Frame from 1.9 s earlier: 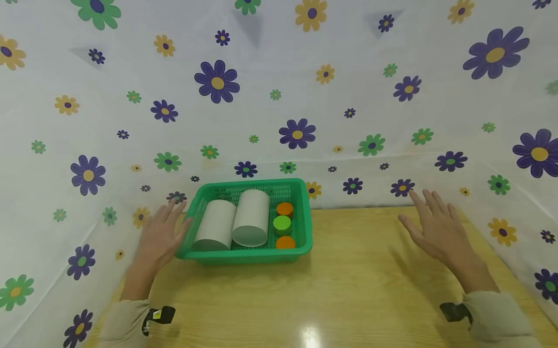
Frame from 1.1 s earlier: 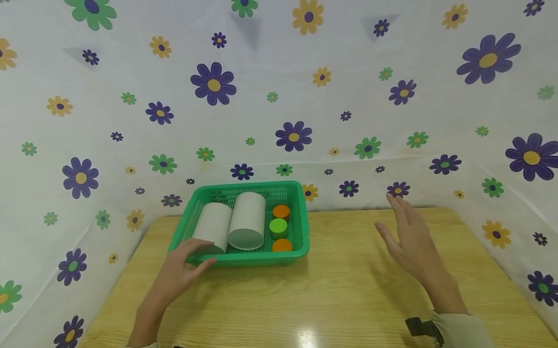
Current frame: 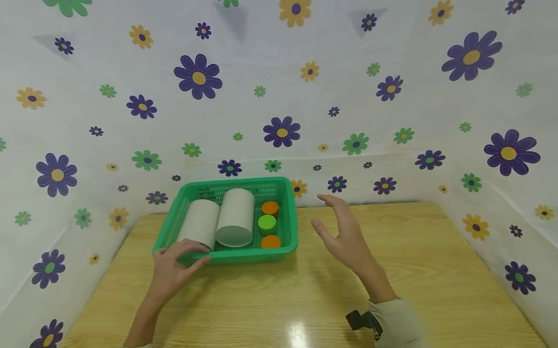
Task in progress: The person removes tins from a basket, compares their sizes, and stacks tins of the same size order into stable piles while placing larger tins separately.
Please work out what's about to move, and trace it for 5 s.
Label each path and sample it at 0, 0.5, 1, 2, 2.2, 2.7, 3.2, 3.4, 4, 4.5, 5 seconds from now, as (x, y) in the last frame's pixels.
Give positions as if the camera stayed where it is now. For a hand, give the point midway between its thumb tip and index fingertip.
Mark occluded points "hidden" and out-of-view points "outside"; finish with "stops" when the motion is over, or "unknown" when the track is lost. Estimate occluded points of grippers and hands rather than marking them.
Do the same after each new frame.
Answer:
small orange round tin: (271, 243) (271, 243) (271, 243) (271, 243) (271, 243) (271, 243) (266, 245) (265, 242) (263, 232) (266, 222) (274, 215)
right hand: (316, 208) (285, 214) (268, 228) (256, 236) (258, 239) (262, 242) (262, 242) (258, 242) (254, 231) (255, 221) (267, 216)

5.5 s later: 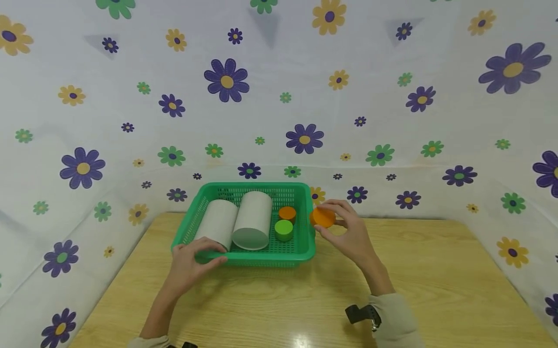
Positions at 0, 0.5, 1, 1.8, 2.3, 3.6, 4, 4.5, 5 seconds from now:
small orange round tin: (323, 218) (347, 218) (351, 224) (350, 236) stops
right hand: (318, 217) (342, 216) (346, 221) (345, 232) (345, 234) (327, 222) (314, 228) (306, 231) (290, 233)

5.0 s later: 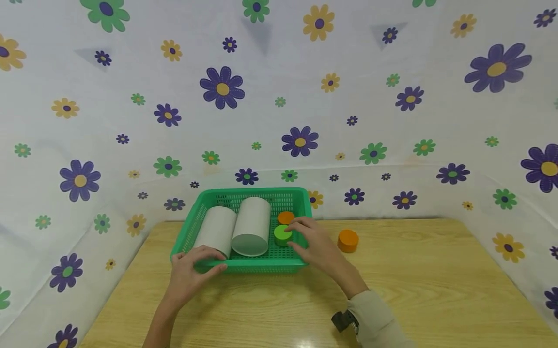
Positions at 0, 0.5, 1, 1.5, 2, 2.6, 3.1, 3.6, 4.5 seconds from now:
small green round tin: (282, 235) (282, 235) (280, 233) hidden hidden (275, 231) (277, 226) (280, 221) (280, 218)
right hand: (288, 236) (282, 235) (277, 233) (277, 232) (277, 235) (275, 231) (274, 225) (275, 221) (275, 215)

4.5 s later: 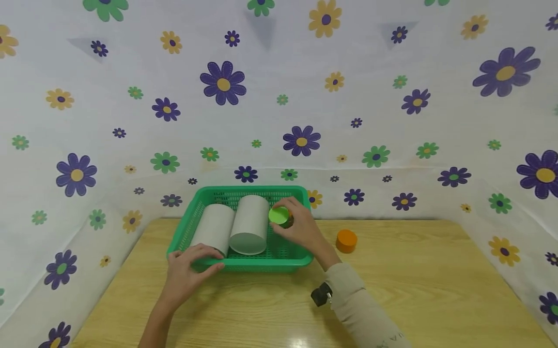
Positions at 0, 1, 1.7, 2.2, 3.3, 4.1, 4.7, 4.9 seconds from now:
small green round tin: (280, 217) (282, 220) (298, 229) (320, 229) (352, 227) (354, 232) stops
right hand: (274, 215) (277, 218) (293, 229) (317, 226) (348, 223) (350, 227) stops

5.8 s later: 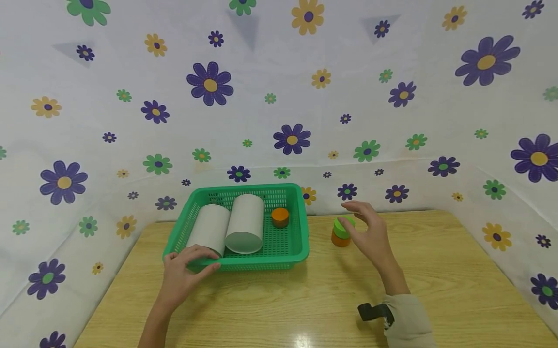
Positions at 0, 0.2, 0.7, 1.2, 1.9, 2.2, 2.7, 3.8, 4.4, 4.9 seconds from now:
right hand: (341, 212) (336, 212) (320, 217) (298, 214) (283, 213) (279, 213) (277, 214) (273, 219) stops

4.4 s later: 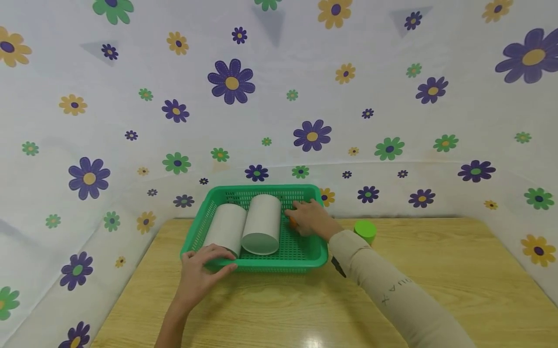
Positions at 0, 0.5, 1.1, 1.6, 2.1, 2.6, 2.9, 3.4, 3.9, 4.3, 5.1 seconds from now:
small orange round tin: (292, 222) (291, 218) (290, 211) (294, 209) (299, 209) (308, 211) (312, 214) (322, 219) (337, 220) (350, 216) (370, 210)
right hand: (291, 220) (288, 218) (286, 212) (290, 209) (295, 208) (301, 212) (305, 213) (314, 217) (331, 217) (344, 213) (365, 208)

